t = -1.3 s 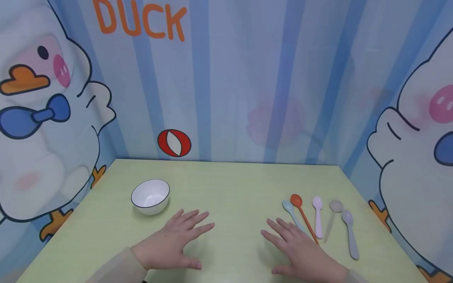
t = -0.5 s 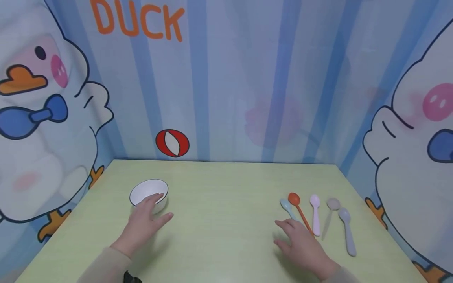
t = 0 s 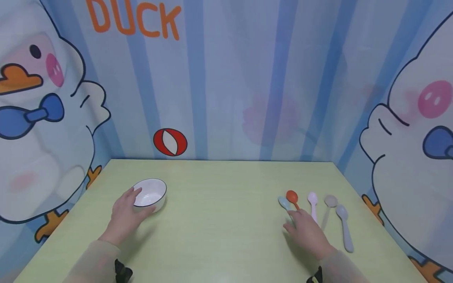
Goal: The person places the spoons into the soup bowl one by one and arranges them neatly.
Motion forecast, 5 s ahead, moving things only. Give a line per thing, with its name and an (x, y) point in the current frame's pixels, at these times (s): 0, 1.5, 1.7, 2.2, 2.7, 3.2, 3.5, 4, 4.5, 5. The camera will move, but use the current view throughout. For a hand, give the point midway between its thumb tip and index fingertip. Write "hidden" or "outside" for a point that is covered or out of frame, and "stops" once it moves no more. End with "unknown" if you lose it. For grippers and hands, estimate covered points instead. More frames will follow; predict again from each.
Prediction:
white soup bowl with dark rim: (149, 195) (150, 196) (156, 197) (172, 201) (187, 204) (207, 208) (216, 210) (224, 211) stops
light blue spoon: (290, 212) (287, 213) (285, 213) (280, 214) (277, 217) (277, 216) (276, 216) (276, 215) (276, 214) (278, 207)
left hand: (154, 193) (149, 192) (155, 193) (169, 197) (184, 199) (202, 202) (211, 204) (218, 205) (218, 205) (214, 206)
right hand: (281, 212) (286, 217) (285, 217) (280, 215) (275, 215) (275, 214) (274, 213) (274, 211) (277, 209) (282, 200)

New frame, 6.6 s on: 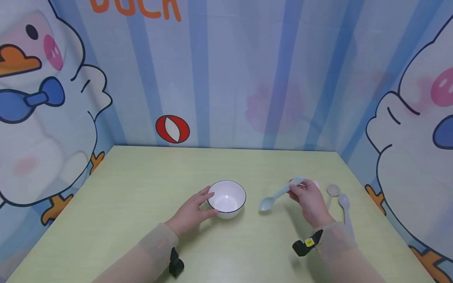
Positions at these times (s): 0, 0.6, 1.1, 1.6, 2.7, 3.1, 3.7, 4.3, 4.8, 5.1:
light blue spoon: (281, 193) (274, 191) (261, 179) (237, 178) (230, 190) stops
right hand: (286, 179) (280, 171) (266, 159) (241, 157) (229, 168) (229, 168) (239, 167) (255, 173) (268, 179) (278, 181)

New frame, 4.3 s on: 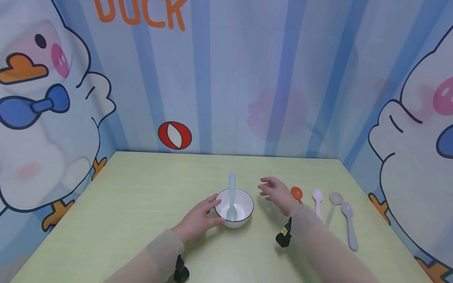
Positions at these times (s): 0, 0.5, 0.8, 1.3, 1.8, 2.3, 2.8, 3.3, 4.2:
long orange spoon: (301, 201) (301, 201) (301, 201) (301, 201) (301, 201) (305, 211) (305, 211) (303, 211) (299, 207)
right hand: (257, 179) (270, 186) (280, 188) (298, 195) (301, 205) (299, 211) (299, 212) (300, 213) (295, 204)

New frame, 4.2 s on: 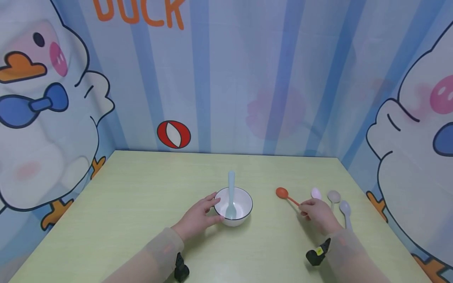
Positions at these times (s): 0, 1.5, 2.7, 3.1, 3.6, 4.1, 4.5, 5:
long orange spoon: (297, 204) (296, 197) (289, 188) (275, 181) (257, 184) (246, 186) (241, 191) (237, 192)
right hand: (293, 202) (299, 191) (296, 176) (282, 169) (265, 168) (252, 168) (244, 171) (238, 173)

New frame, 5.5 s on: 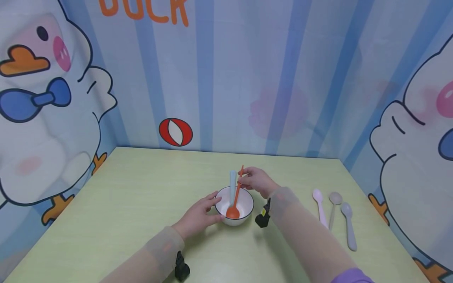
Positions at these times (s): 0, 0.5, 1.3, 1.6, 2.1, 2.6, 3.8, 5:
right hand: (237, 175) (235, 177) (236, 180) (239, 179) (251, 181) (269, 185) (312, 198) (312, 210)

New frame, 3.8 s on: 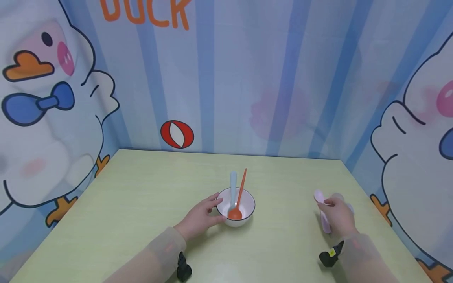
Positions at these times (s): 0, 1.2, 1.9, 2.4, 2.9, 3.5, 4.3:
pink spoon: (323, 211) (320, 211) (318, 210) (321, 205) (322, 199) (311, 198) (308, 203)
right hand: (313, 198) (313, 211) (312, 214) (313, 208) (311, 200) (310, 199) (313, 192)

